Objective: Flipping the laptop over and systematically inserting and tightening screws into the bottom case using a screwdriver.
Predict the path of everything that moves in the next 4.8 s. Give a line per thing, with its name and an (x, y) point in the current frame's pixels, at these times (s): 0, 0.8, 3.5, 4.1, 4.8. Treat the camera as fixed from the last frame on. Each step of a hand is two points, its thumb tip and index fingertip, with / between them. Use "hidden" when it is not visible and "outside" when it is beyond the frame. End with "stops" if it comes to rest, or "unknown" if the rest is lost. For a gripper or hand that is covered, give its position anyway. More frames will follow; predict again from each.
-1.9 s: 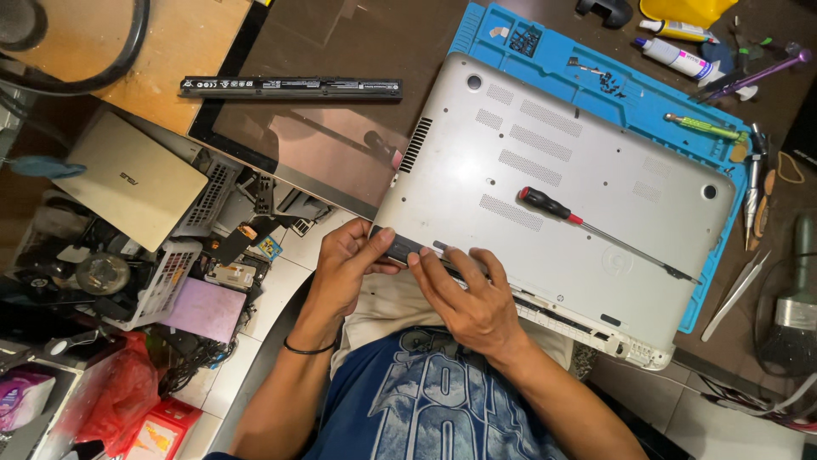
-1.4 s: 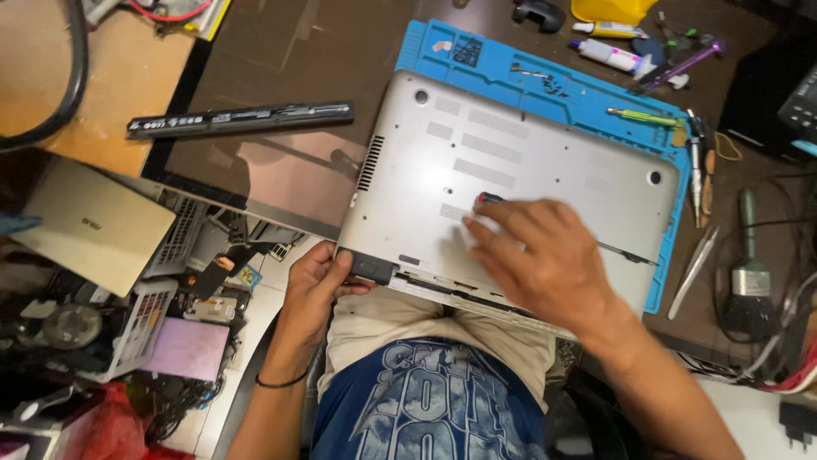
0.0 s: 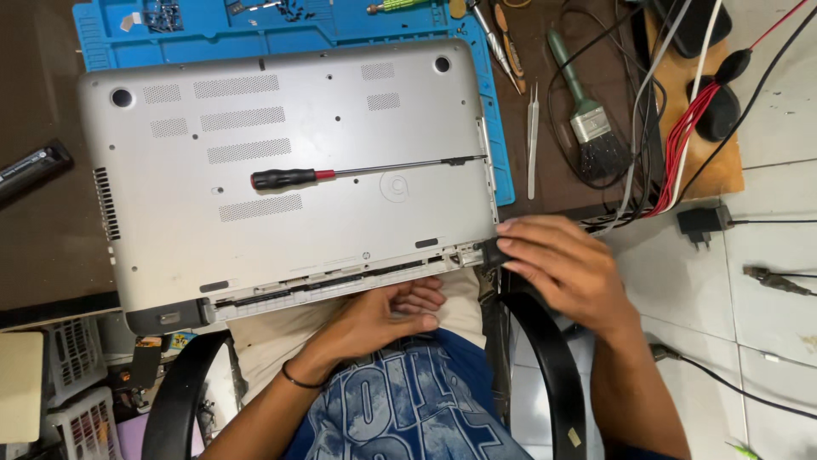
long screwdriver with black and red handle: (364, 170) (364, 170) (364, 170) (348, 173) (451, 39)
black plastic hinge cover: (498, 250) (476, 252) stops
left hand: (436, 333)/(442, 294) (472, 264)/(484, 280) (448, 302)/(448, 304) (314, 336)/(327, 315) (244, 293)/(241, 287)
right hand: (505, 270)/(498, 257) (507, 282)/(513, 251) unknown

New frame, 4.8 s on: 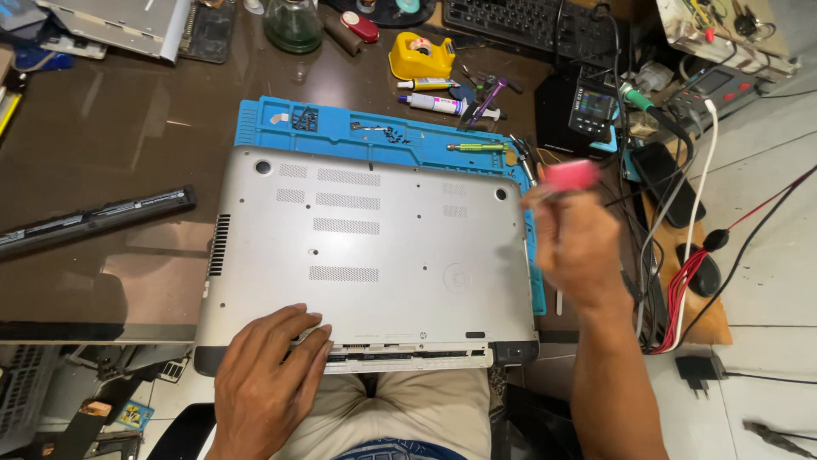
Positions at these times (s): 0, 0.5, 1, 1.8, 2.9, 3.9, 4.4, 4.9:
long screwdriver with black and red handle: (555, 183) (610, 137) (573, 139) (606, 214) (662, 330) (652, 329) (626, 337) (595, 344)
left hand: (327, 345)/(327, 339) (324, 349)/(325, 339) (324, 349)/(327, 337) (449, 265)/(443, 248) (434, 347)/(438, 337) (430, 356)/(436, 338) (435, 352)/(437, 335) (578, 382)/(570, 332)
right hand: (542, 210)/(543, 206) (552, 149)/(553, 147) (530, 152)/(529, 151) (557, 229)/(557, 220) (568, 342)/(575, 332) (563, 342)/(568, 335) (547, 345)/(548, 337) (536, 353)/(537, 350)

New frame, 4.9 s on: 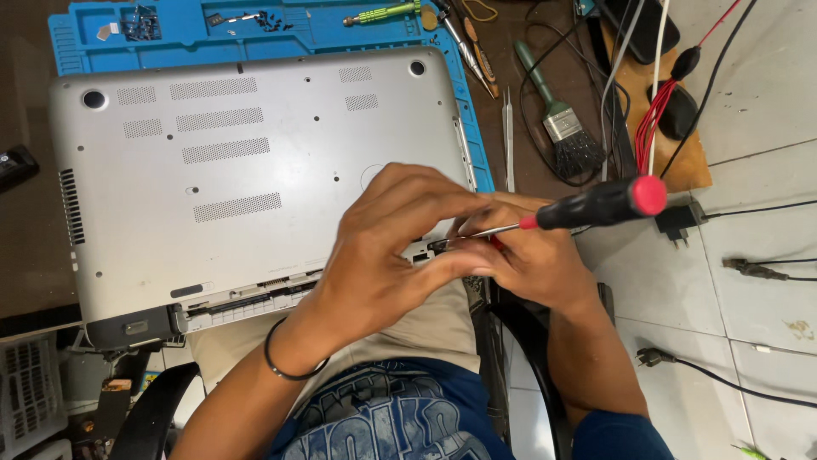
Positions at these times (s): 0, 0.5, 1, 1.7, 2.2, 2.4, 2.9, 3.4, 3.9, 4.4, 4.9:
long screwdriver with black and red handle: (530, 222) (524, 205) (517, 204) (517, 193) (507, 206) (497, 197) (517, 206) (541, 231) (551, 229) (480, 204) (617, 181)
left hand: (487, 273)/(481, 215) (531, 237)/(510, 220) (504, 232)/(512, 230) (508, 220)/(504, 219) (516, 243)/(510, 222) (511, 229)/(488, 222) (516, 233)/(500, 227) (526, 254)/(517, 248) (526, 251)/(524, 250) (456, 248)/(464, 242) (437, 259)/(452, 232)
right hand: (466, 248)/(468, 244) (488, 247)/(499, 257) (474, 243)/(481, 244) (463, 233)/(493, 243) (467, 236)/(491, 247) (454, 242)/(477, 248) (470, 246)/(497, 245) (619, 219)/(592, 192) (613, 265)/(597, 191) (472, 240)/(471, 177) (605, 202)/(636, 143)

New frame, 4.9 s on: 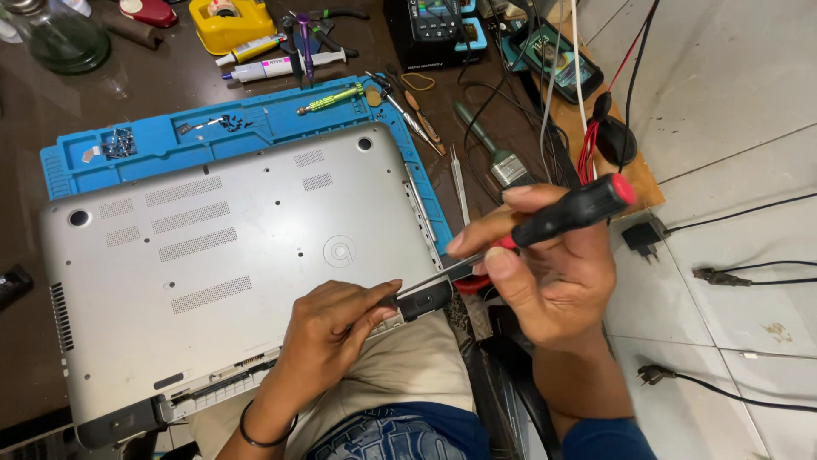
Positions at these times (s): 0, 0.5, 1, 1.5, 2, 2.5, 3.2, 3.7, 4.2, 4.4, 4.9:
long screwdriver with black and red handle: (504, 243) (479, 251) (409, 134) (299, 90) (326, 108) (370, 168) (358, 249) (262, 305) (248, 318) (265, 316) (269, 322)
left hand: (389, 318)/(399, 290) (340, 333)/(346, 302) (152, 353)/(143, 325) (133, 355)/(131, 340) (147, 317)/(132, 290) (195, 281)/(188, 273) (45, 388)/(30, 398) (109, 424)/(72, 440) (110, 435)/(78, 442) (107, 443)/(74, 448) (105, 440)/(84, 450)
right hand: (497, 262)/(514, 209) (484, 259)/(567, 172) (426, 129)/(503, 94) (310, 83)/(349, 41) (347, 87)/(399, 51) (397, 144)/(441, 104) (400, 224)/(400, 220) (254, 310)/(298, 274) (255, 319)/(297, 269) (271, 317)/(311, 264) (286, 308)/(315, 279)

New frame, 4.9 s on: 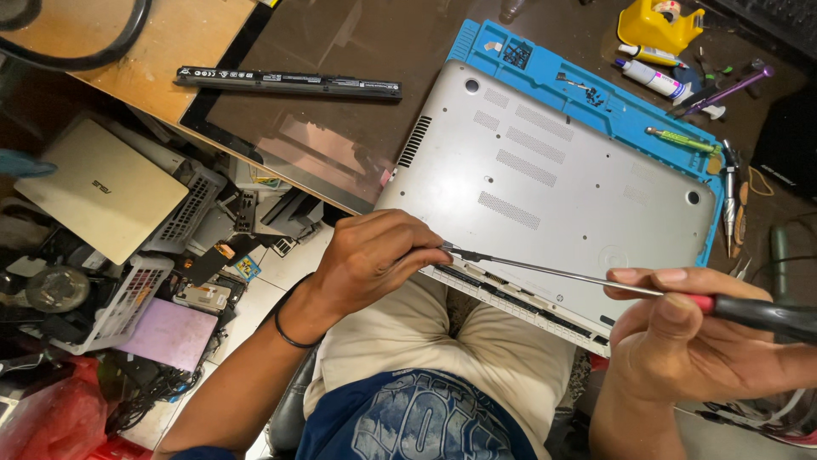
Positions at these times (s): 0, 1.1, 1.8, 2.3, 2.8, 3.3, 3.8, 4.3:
long screwdriver with black and red handle: (664, 295) (581, 226) (498, 224) (515, 228) (540, 233) (539, 225) (546, 235) (552, 243)
left hand: (451, 262)/(436, 256) (411, 282)/(417, 230) (462, 262)/(451, 255) (426, 264)/(404, 254) (444, 253)/(464, 239) (455, 259)/(434, 258) (443, 244)/(447, 254) (435, 257)/(440, 206)
right hand: (695, 298)/(816, 314) (585, 215)/(736, 198) (481, 268)/(540, 190) (609, 290)/(598, 210) (608, 323)/(608, 215) (590, 284)/(604, 149) (530, 288)/(547, 129) (498, 272)/(513, 235)

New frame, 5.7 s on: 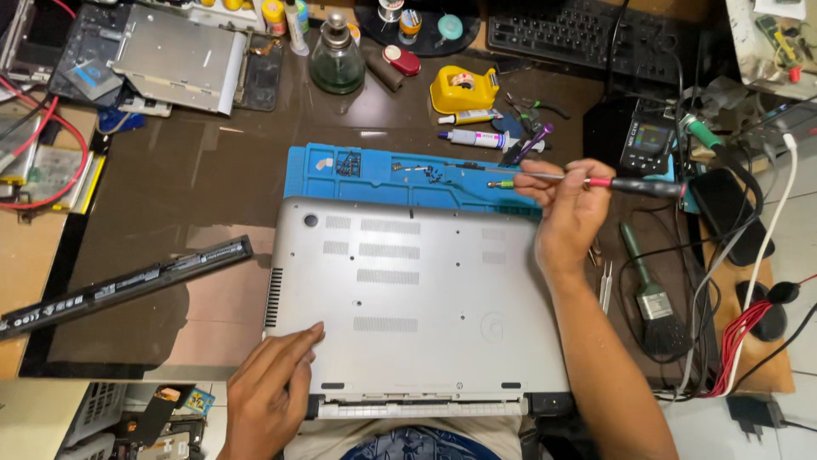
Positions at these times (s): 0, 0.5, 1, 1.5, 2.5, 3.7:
long screwdriver with black and red handle: (571, 180) (542, 184) (562, 182) (616, 256) (694, 362) (757, 425)
left hand: (300, 357)/(320, 336) (290, 351)/(317, 334) (338, 334)/(347, 312) (468, 291)/(457, 254) (513, 340)/(524, 332) (548, 417)/(559, 388)
right hand: (579, 180)/(573, 178) (532, 186)/(539, 185) (556, 184)/(559, 186) (628, 260)/(627, 251) (709, 372)/(710, 364) (687, 422)/(691, 416)

